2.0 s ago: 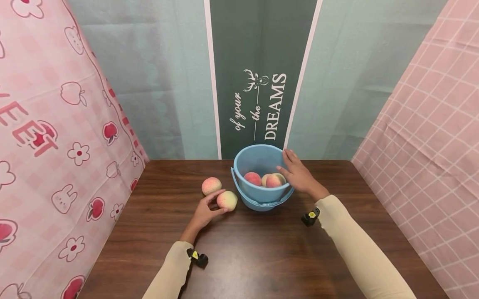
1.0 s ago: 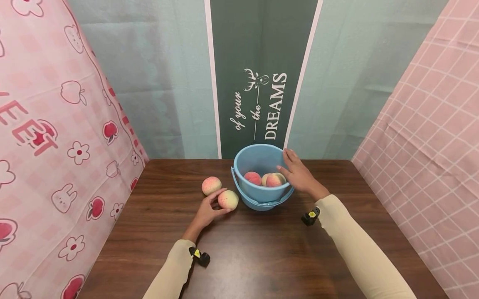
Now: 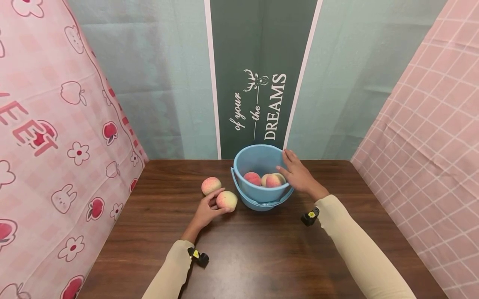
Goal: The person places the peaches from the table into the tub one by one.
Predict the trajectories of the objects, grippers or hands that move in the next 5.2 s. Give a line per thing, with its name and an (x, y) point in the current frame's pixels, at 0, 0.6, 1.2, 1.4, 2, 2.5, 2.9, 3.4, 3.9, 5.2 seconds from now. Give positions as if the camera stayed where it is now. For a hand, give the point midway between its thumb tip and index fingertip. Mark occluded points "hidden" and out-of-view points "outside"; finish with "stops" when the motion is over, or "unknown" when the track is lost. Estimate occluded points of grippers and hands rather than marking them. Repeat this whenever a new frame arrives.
yellow-pink peach: (227, 202) (225, 199) (227, 195) (226, 194) (225, 192) (224, 189) (224, 187) (225, 184) (227, 182) (231, 179)
left hand: (230, 201) (229, 199) (231, 194) (230, 194) (229, 192) (227, 189) (227, 186) (227, 183) (229, 180) (234, 177)

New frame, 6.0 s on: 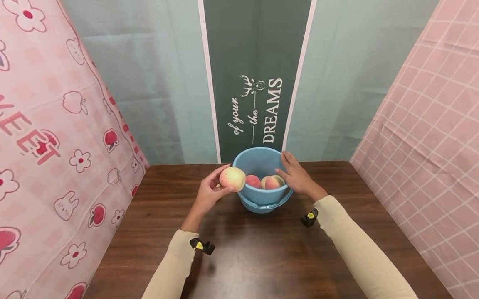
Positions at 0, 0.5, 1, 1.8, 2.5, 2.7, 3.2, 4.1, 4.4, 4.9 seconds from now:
yellow-pink peach: (233, 179) (236, 176) (238, 174) (240, 173) (242, 172) (242, 172) (244, 170) (250, 183) stops
left hand: (235, 177) (239, 174) (240, 173) (243, 172) (245, 171) (246, 171) (247, 168) (244, 166) (239, 168) (233, 173)

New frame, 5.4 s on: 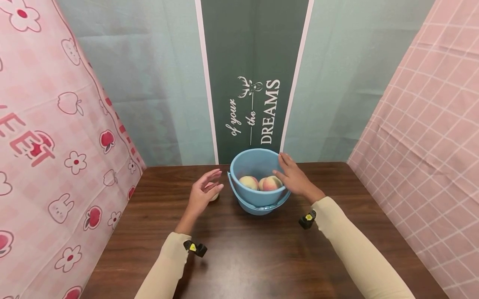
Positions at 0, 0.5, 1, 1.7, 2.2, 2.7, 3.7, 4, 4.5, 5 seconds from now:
left hand: (224, 179) (219, 182) (215, 185) (213, 187) (212, 189) stops

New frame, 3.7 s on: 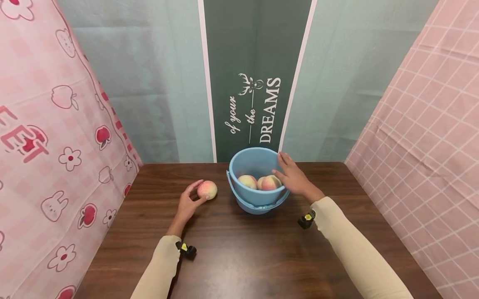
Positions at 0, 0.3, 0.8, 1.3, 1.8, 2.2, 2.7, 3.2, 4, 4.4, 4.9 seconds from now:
yellow-pink peach: (207, 190) (207, 190) (208, 189) (208, 189) (209, 189) (209, 190) (211, 191) (212, 190) (218, 185) stops
left hand: (208, 190) (208, 190) (210, 190) (211, 191) (212, 191) (213, 191) (214, 192) (215, 190) (222, 185) stops

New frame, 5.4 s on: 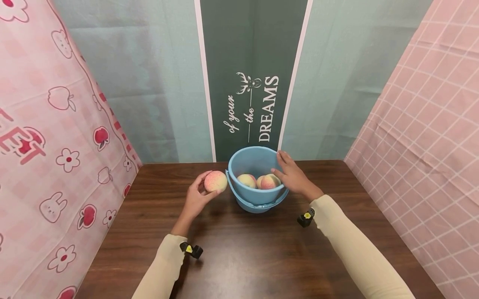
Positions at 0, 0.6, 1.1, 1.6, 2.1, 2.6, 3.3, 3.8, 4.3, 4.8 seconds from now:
yellow-pink peach: (216, 182) (215, 181) (215, 180) (215, 178) (215, 176) (216, 172) (224, 168) (230, 165) (237, 163) (241, 161)
left hand: (219, 182) (219, 181) (219, 180) (218, 178) (218, 175) (220, 172) (227, 167) (234, 165) (241, 163) (246, 160)

